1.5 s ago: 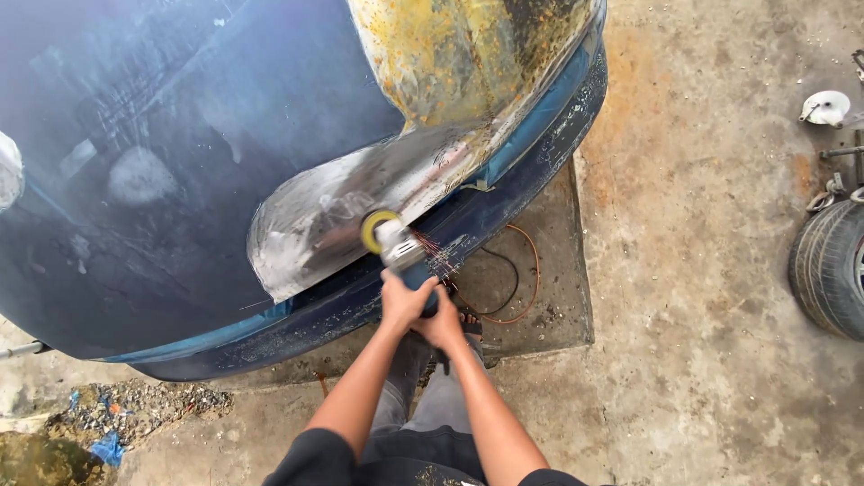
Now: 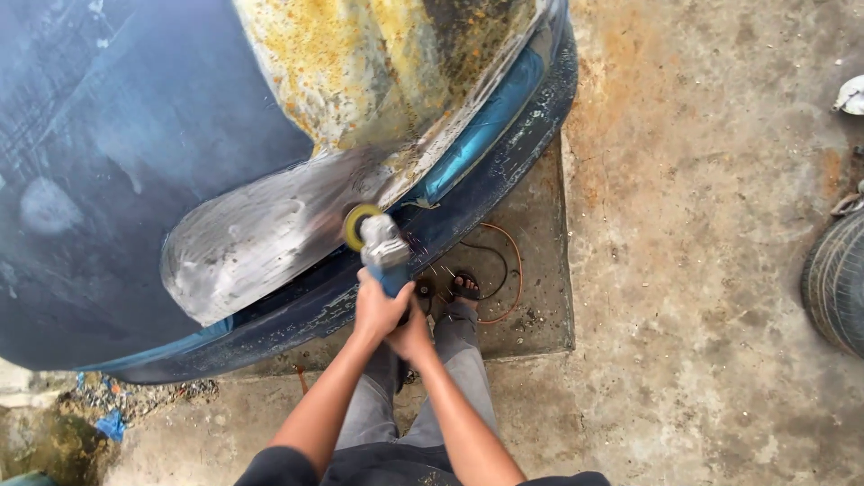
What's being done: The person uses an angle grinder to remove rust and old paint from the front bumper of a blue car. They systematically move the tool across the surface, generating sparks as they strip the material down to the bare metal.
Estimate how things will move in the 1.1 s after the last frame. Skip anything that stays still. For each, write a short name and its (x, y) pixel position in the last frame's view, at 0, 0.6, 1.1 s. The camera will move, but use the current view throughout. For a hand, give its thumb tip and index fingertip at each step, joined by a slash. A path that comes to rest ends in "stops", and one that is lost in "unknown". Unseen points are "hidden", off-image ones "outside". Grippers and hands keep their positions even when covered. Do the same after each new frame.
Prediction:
right hand: (374, 326)/(396, 289) (364, 321)/(391, 294) (370, 328)/(388, 306)

